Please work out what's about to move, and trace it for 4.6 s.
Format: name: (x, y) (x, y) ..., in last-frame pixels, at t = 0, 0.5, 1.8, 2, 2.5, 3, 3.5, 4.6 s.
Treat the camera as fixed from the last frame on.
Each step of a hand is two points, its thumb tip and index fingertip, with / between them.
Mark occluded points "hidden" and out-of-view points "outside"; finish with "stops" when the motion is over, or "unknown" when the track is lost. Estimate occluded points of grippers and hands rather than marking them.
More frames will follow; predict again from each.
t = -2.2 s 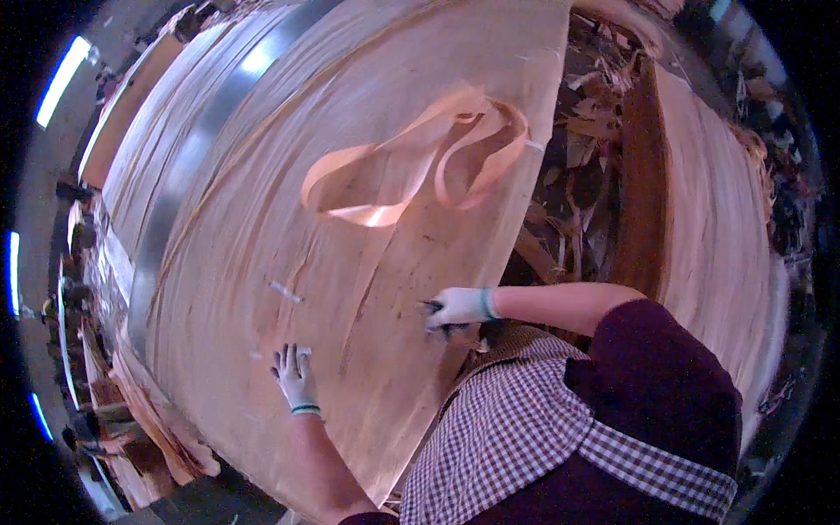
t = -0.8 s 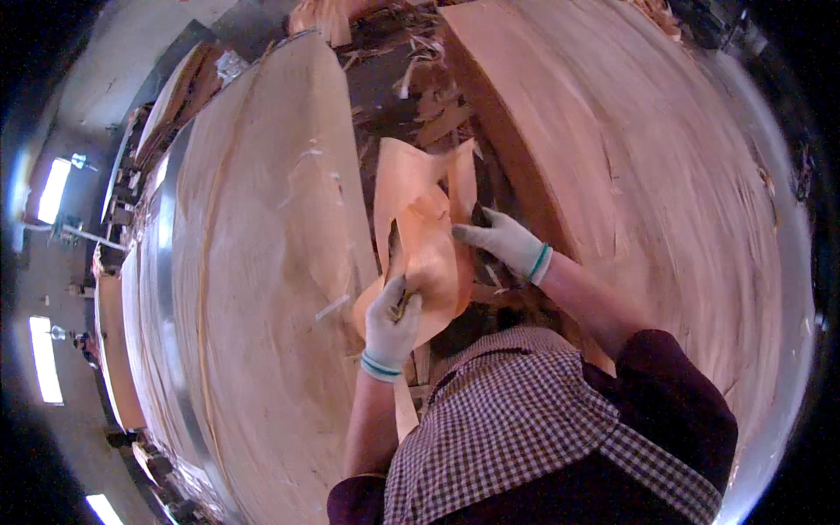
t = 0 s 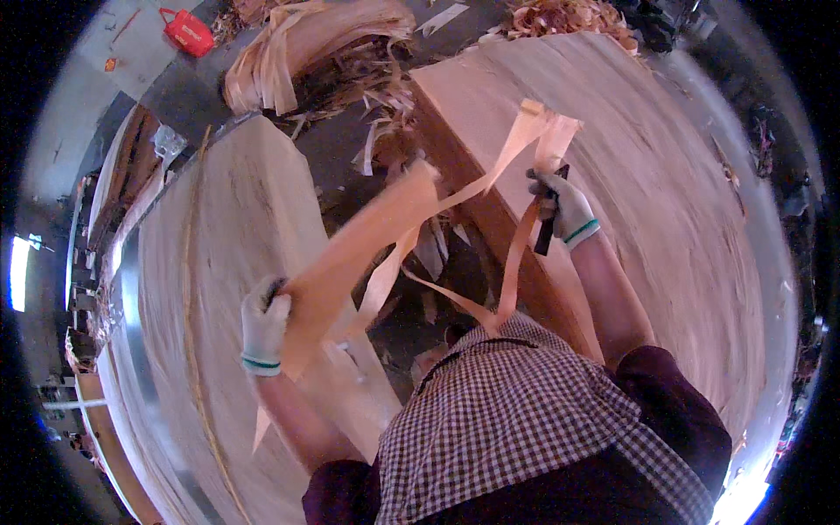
long torn veneer strip: (361, 249) (241, 164) (179, 130) (171, 121) (157, 158) (177, 190) (191, 200) (207, 113)
small black knife: (549, 217) (479, 120) hidden hidden (221, 82) (203, 164) (212, 187) (229, 107)
left hand: (280, 298)/(286, 288) (198, 246)/(197, 243) (138, 174)/(137, 174) (134, 136)/(130, 145) (122, 149)/(124, 153) (177, 206)/(179, 214) (222, 239)/(228, 244) (207, 111)/(198, 121)
right hand: (547, 173)/(536, 175) (474, 81)/(474, 81) (303, 36)/(305, 34) (277, 44)/(277, 44) (218, 78)/(225, 82) (189, 169)/(193, 167) (201, 199)/(203, 198) (226, 108)/(229, 111)

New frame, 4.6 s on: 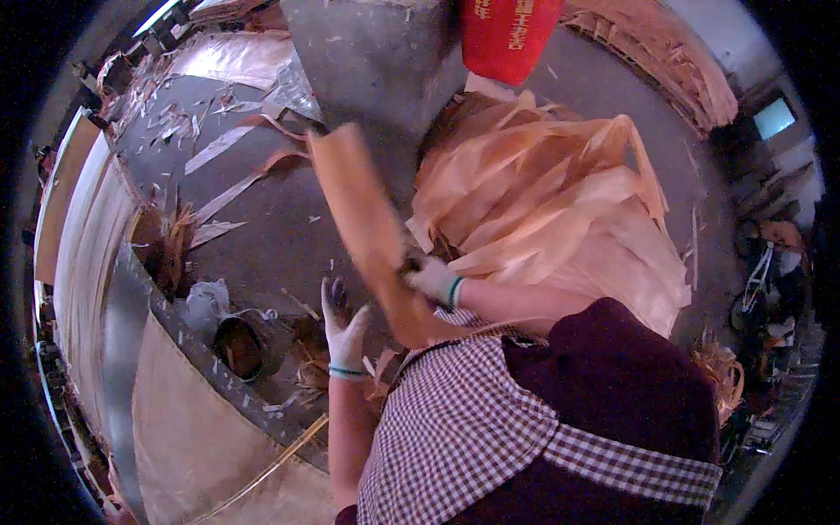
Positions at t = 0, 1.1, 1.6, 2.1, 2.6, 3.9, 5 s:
large thin veneer sheet: (210, 446) (210, 446) (210, 446) (210, 446) (201, 496) outside outside
long bamboo pole: (256, 480) (216, 471) (157, 406) (119, 339) (121, 373) (495, 504) hidden
small black knife: (411, 266) (316, 280) (220, 266) (185, 221) (207, 237) (494, 498) outside
left hand: (358, 307)/(330, 284) (276, 395)/(270, 400) (222, 327)/(214, 329) (169, 317)/(164, 334) (151, 403)/(152, 401) outside outside
right hand: (404, 273)/(404, 266) (321, 288)/(320, 284) (221, 277)/(230, 276) (187, 230)/(189, 229) (211, 246)/(213, 242) (508, 495)/(505, 494) outside

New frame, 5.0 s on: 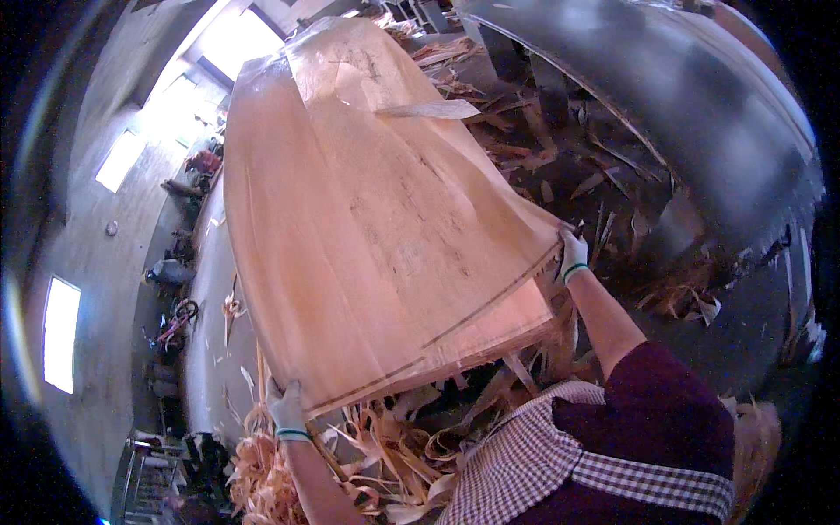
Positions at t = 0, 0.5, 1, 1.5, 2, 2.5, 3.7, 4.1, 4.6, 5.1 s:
large thin veneer sheet: (374, 217) (383, 225) (384, 242) (373, 245) (378, 247) (370, 245) (375, 303) (374, 294) (356, 293) (279, 313)
small black knife: (577, 230) (514, 315) (489, 338) (516, 319) (531, 322) (527, 331) hidden hidden (386, 417) (314, 434)
left hand: (295, 385)/(285, 371) (293, 363)/(291, 352) (299, 359)/(296, 349) (295, 375)/(301, 379) (295, 379)/(297, 382) (296, 382)/(298, 385) (293, 399)/(292, 396) (356, 383)/(333, 372) (261, 370)/(261, 366) (280, 416)/(281, 412)
right hand: (560, 230)/(560, 230) (499, 316)/(502, 315) (478, 339)/(484, 339) (511, 304)/(510, 313) (517, 314)/(525, 310) (515, 319)/(526, 315) (552, 327)/(549, 331) (539, 369)/(535, 370) (377, 423)/(392, 424) (308, 416)/(308, 420)

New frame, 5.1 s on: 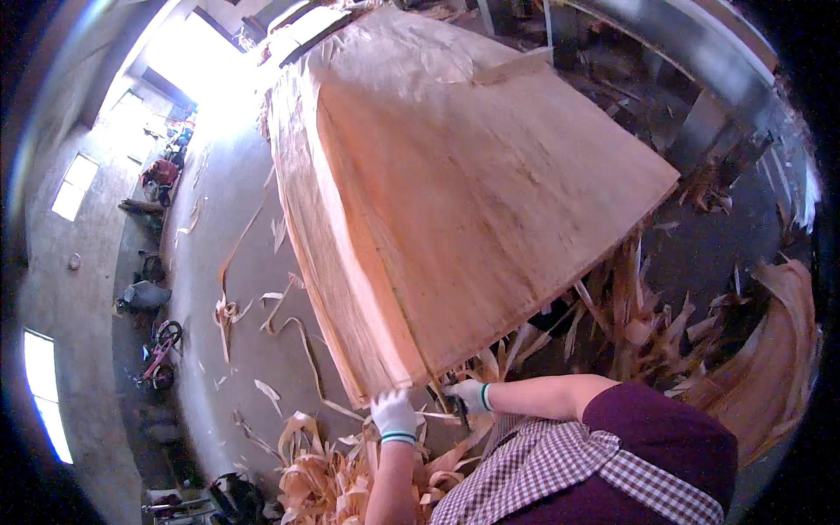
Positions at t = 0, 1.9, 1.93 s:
large thin veneer sheet: (453, 190) (633, 183) (633, 183)
long bamboo pole: (430, 374) (676, 218) (685, 224)
small black knife: (459, 407) (677, 418) (685, 415)
left hand: (408, 399)/(405, 394) (694, 313)/(693, 309) (697, 309)/(695, 306)
right hand: (441, 385)/(441, 393) (672, 424)/(678, 417) (680, 417)/(685, 412)

